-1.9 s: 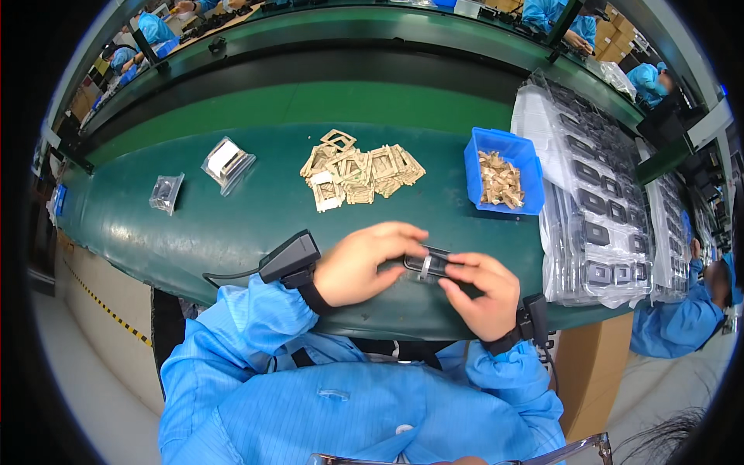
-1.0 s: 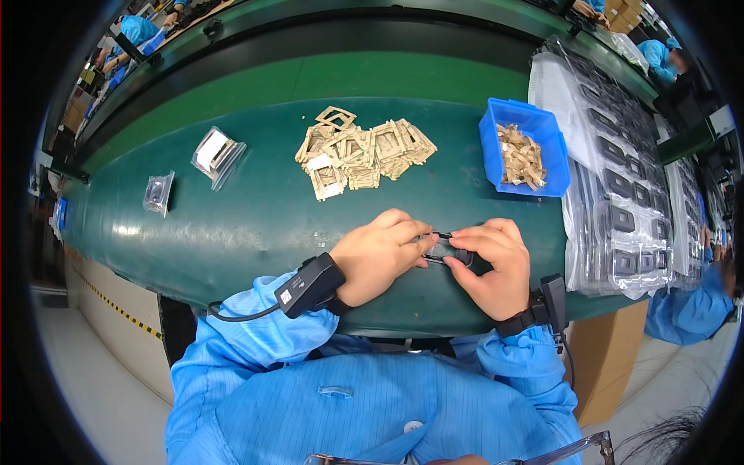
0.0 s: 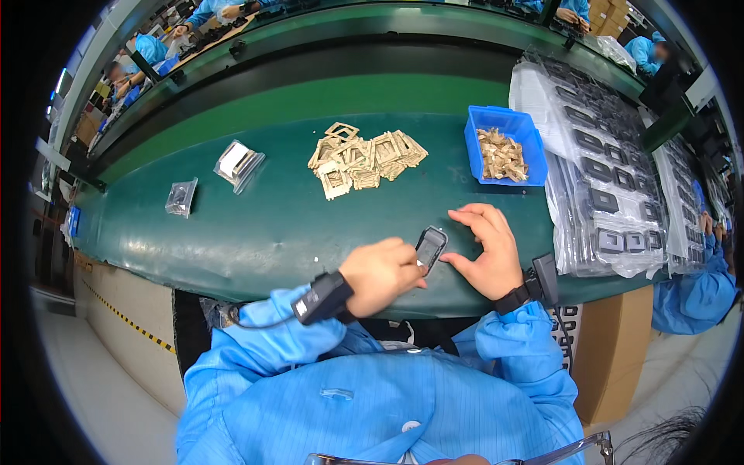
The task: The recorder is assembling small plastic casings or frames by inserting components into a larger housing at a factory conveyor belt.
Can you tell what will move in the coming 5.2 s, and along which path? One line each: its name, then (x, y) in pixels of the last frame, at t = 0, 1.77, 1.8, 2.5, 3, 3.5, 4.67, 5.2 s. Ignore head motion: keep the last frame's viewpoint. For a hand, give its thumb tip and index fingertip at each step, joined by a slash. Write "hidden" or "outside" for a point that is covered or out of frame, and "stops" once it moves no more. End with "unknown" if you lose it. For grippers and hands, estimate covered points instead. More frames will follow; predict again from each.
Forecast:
black plastic casing with window: (429, 250) (440, 245) (442, 239) (450, 185) (454, 183) (453, 198) (456, 178) (450, 188)
left hand: (421, 288)/(423, 273) (429, 219)/(422, 212) (437, 214)/(427, 205) (381, 167)/(405, 213) (387, 168)/(411, 219) (406, 322)/(421, 318) (418, 160)/(414, 132) (440, 172)/(442, 172)
right hand: (452, 250)/(457, 221) (447, 236)/(453, 227) (446, 236)/(453, 223) (454, 189)/(462, 168) (460, 193)/(472, 170) (459, 200)/(469, 178) (463, 192)/(476, 157) (466, 185)/(467, 169)

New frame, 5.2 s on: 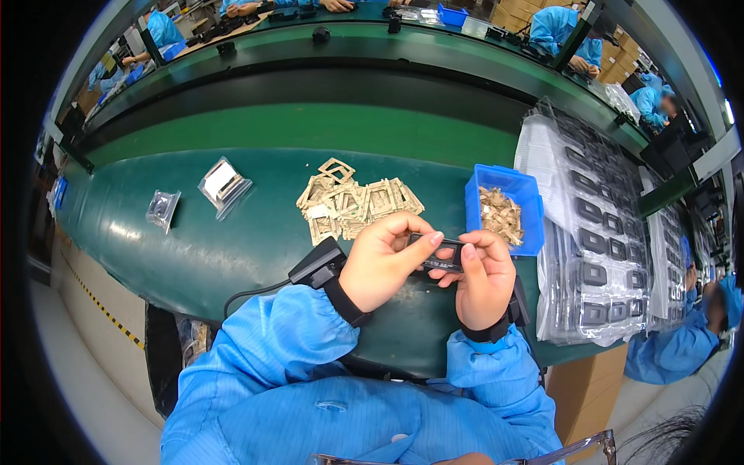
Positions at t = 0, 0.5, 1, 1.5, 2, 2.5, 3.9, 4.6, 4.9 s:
black plastic casing with window: (442, 253) (442, 228) (449, 226) (507, 310) (486, 335) (506, 343) (462, 426) (432, 404) (439, 368)
left hand: (435, 238)/(437, 236) (425, 225)/(423, 213) (433, 224)/(434, 221) (485, 214)/(486, 208) (488, 224)/(486, 217) (467, 283)/(486, 268) (453, 424)/(473, 409) (419, 388)/(399, 388) (426, 372)/(405, 372)
right hand: (459, 252)/(462, 234) (446, 256)/(457, 247) (441, 253)/(458, 227) (507, 318)/(518, 300) (501, 335)/(501, 323) (523, 344)/(525, 333) (475, 434)/(487, 418) (477, 390)/(446, 376) (432, 373)/(442, 334)

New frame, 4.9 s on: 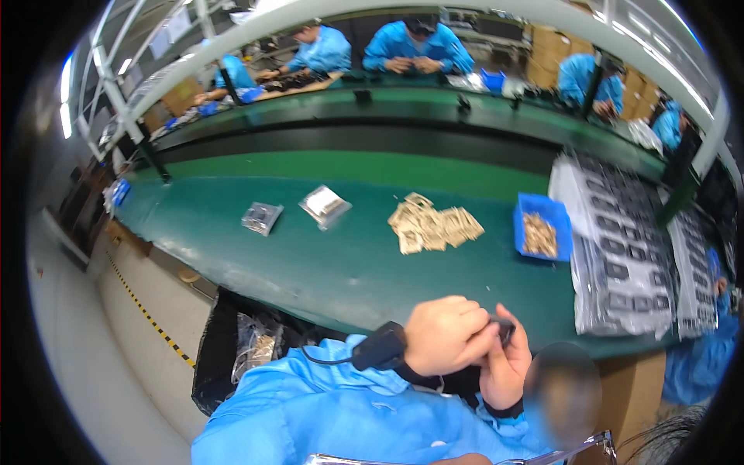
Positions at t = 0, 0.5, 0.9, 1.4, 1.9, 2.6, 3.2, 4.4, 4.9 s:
black plastic casing with window: (499, 329) (487, 316) (492, 300) (510, 305) (531, 305) (541, 325) (532, 352) (506, 353) (501, 350)
left hand: (490, 328)/(474, 328) (496, 322)/(493, 313) (487, 323)/(490, 308) (502, 335)/(507, 319) (524, 329)/(535, 318) (533, 244)/(538, 235) (524, 345)/(535, 335) (504, 338)/(506, 330) (501, 337)/(505, 329)
right hand: (493, 337)/(499, 308) (515, 324)/(513, 315) (487, 338)/(502, 303) (502, 340)/(512, 317) (523, 337)/(535, 316) (546, 325)/(551, 322) (540, 348)/(551, 345) (538, 337)/(521, 341) (533, 335)/(516, 341)

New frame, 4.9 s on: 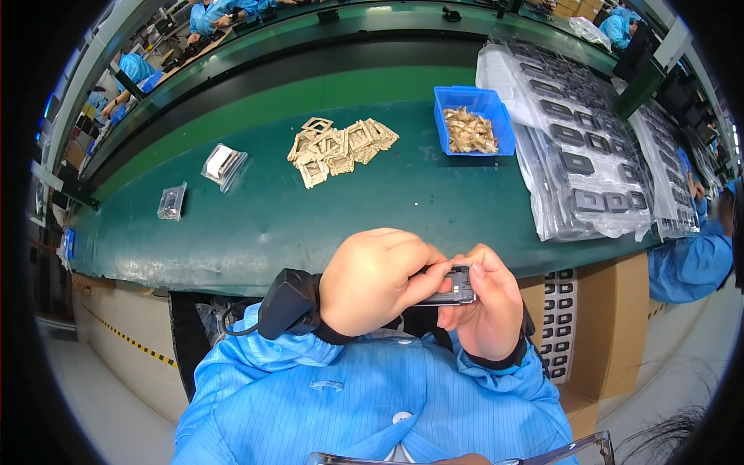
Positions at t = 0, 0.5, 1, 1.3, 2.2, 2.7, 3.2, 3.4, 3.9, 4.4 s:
black plastic casing with window: (442, 286) (438, 285) (432, 286) (436, 284) (458, 297) (447, 332) (434, 346) (435, 352) (433, 349) (442, 336)
left hand: (438, 269)/(442, 259) (432, 273)/(440, 260) (431, 271)/(436, 265) (435, 270)/(440, 262) (413, 266)/(426, 274) (405, 314)/(419, 314) (397, 341)/(405, 326) (397, 351)/(406, 340) (396, 350)/(402, 333) (400, 326)/(403, 320)
right hand: (481, 261)/(459, 271) (473, 259)/(461, 271) (467, 261)/(456, 274) (470, 260)/(458, 272) (467, 318)/(479, 277) (454, 358)/(476, 302) (450, 363)/(469, 324) (452, 363)/(468, 335) (450, 366)/(465, 318) (450, 364)/(466, 301)

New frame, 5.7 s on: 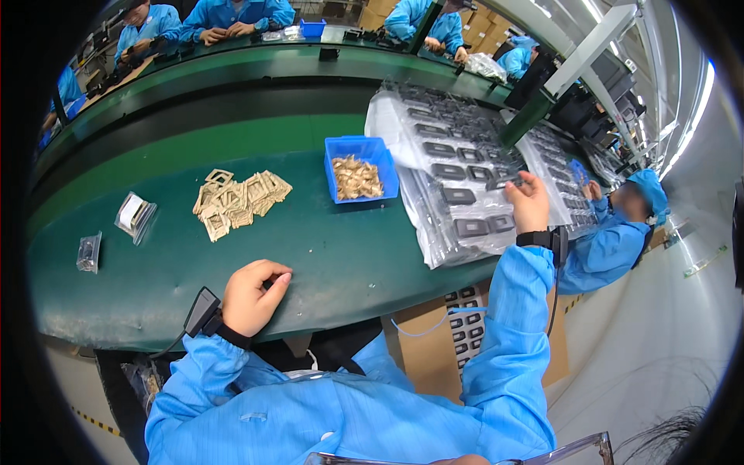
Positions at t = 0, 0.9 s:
left hand: (287, 281)/(286, 274) (176, 340)/(275, 345)
right hand: (506, 186)/(517, 174) (517, 224)/(518, 214)

